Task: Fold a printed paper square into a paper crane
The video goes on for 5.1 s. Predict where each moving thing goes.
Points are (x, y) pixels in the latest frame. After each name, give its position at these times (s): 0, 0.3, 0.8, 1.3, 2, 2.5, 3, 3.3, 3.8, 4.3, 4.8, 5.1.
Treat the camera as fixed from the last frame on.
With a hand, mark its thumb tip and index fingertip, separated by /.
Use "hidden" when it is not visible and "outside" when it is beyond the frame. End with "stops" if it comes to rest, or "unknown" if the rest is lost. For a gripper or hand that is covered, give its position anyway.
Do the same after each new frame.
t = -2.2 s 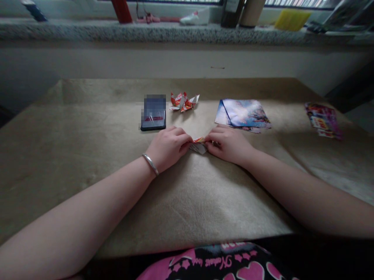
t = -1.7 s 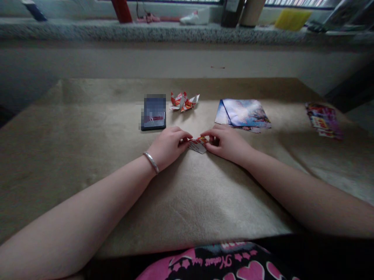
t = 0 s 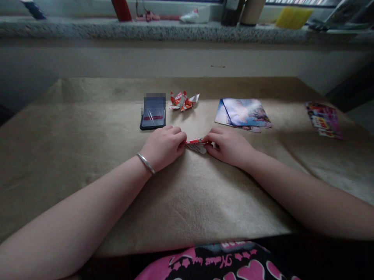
left hand: (183, 144)/(182, 145) (194, 147)/(192, 147) (187, 144)/(183, 146) (182, 145)/(178, 147) (180, 145)/(179, 147) (189, 151)/(191, 147) (192, 145)/(190, 145) (189, 143)/(190, 142) (189, 144)/(193, 143) (187, 147)/(191, 148) (182, 148)/(184, 150) (183, 147)/(183, 150)
right hand: (207, 146)/(204, 145) (202, 146)/(203, 149) (211, 147)/(211, 147) (212, 146)/(213, 147) (216, 146)/(213, 145) (209, 143)/(211, 145) (205, 140)/(204, 135) (204, 141)/(201, 140) (205, 142)/(202, 142) (207, 144)/(203, 146) (214, 143)/(209, 147) (218, 143)/(212, 147)

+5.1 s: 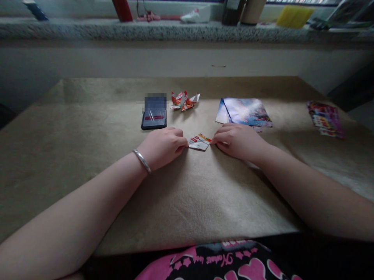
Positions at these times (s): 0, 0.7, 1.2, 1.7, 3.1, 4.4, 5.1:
left hand: (184, 146)/(183, 149) (187, 145)/(193, 144) (192, 154)/(202, 147) (191, 152)/(202, 149) (191, 160)/(203, 152) (190, 155)/(202, 150) (186, 152)/(196, 150)
right hand: (218, 142)/(212, 146) (208, 147)/(204, 141) (206, 145)/(204, 141) (206, 143)/(198, 135) (204, 148)/(200, 130) (202, 138)/(201, 127) (206, 145)/(198, 139)

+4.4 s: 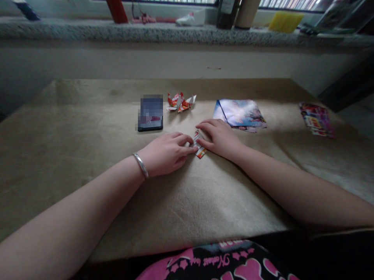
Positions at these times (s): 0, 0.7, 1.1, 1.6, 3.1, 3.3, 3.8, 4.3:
left hand: (186, 156)/(199, 151) (183, 154)/(192, 152) (182, 154)/(192, 153) (179, 153)/(190, 154) (190, 146)/(192, 140) (190, 147)/(192, 138) (189, 143)/(190, 142) (189, 143)/(193, 143)
right hand: (199, 139)/(197, 128) (203, 146)/(195, 141) (201, 146)/(195, 136) (206, 147)/(196, 135) (200, 146)/(199, 139) (200, 146)/(198, 141) (200, 140)/(198, 142) (200, 143)/(194, 143)

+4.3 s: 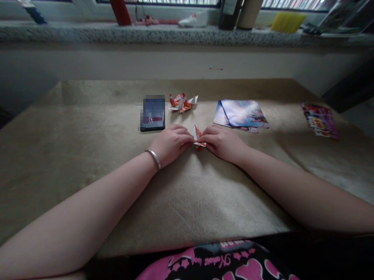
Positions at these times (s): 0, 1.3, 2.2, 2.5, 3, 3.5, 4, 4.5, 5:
partly folded red and white printed paper: (198, 138) (200, 144) (199, 145) (199, 146) (198, 148) (198, 142) (200, 140) (200, 144) (201, 144)
right hand: (202, 143)/(196, 143) (214, 145)/(208, 147) (203, 150)/(196, 138) (202, 152)/(195, 140) (201, 152)/(195, 141) (204, 145)/(200, 144) (207, 142)/(203, 144) (202, 151)/(199, 145) (206, 142)/(205, 141)

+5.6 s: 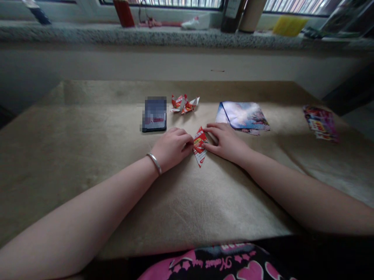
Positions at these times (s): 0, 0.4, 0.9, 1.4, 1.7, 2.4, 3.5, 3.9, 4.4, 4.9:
left hand: (194, 146)/(191, 147) (195, 146)/(190, 140) (194, 145)/(193, 142) (194, 145)/(197, 146) (196, 147)/(198, 147) (194, 148)/(197, 148) (187, 148)/(190, 150) (188, 150)/(193, 150) (191, 148)/(197, 149) (195, 152)/(206, 149)
right hand: (202, 146)/(203, 132) (201, 148)/(201, 130) (204, 144)/(203, 142) (205, 145)/(200, 147) (206, 148)/(200, 149) (208, 148)/(203, 149) (207, 149)/(204, 146) (209, 148)/(209, 148) (204, 154)/(205, 144) (210, 148)/(200, 139)

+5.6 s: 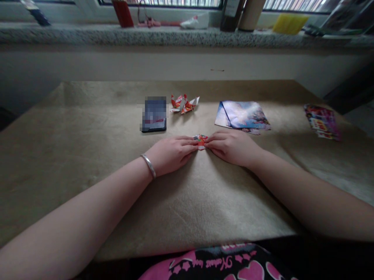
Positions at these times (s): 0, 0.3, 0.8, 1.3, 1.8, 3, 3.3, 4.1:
left hand: (194, 153)/(203, 148) (190, 150)/(191, 151) (187, 147)/(184, 149) (192, 153)/(198, 148) (193, 152)/(196, 150) (195, 151)/(198, 150) (195, 153)/(200, 151) (192, 152)/(201, 148)
right hand: (210, 148)/(205, 149) (216, 147)/(212, 149) (209, 147)/(210, 146) (203, 149)/(200, 147) (202, 149)/(200, 148) (201, 149)/(204, 151) (202, 149)/(203, 151) (205, 146)/(204, 148)

